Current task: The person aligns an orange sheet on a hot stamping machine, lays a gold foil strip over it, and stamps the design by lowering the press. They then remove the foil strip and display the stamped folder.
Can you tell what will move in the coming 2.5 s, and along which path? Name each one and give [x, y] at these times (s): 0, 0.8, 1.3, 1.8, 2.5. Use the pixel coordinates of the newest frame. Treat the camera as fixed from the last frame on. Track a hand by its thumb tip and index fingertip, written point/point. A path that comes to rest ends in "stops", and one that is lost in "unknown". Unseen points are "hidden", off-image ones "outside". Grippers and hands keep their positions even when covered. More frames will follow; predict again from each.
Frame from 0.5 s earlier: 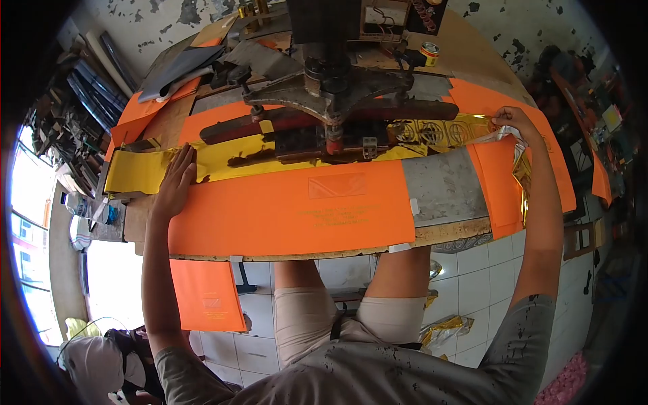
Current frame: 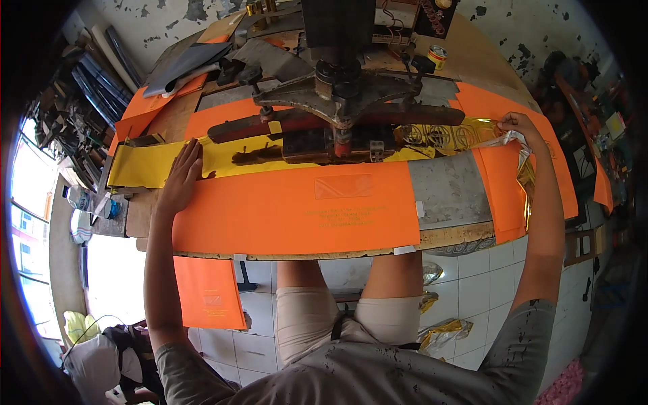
long gold foil strip: [409, 142] [393, 166] stops
left hand: [197, 162]/[197, 144] [163, 266]/[177, 247] [341, 289]/[352, 294] [341, 286]/[353, 286] [341, 285]/[352, 284]
right hand: [499, 125]/[501, 124] [529, 164]/[535, 154] [460, 219]/[462, 209] [438, 218]/[446, 201] [422, 181]/[427, 164]

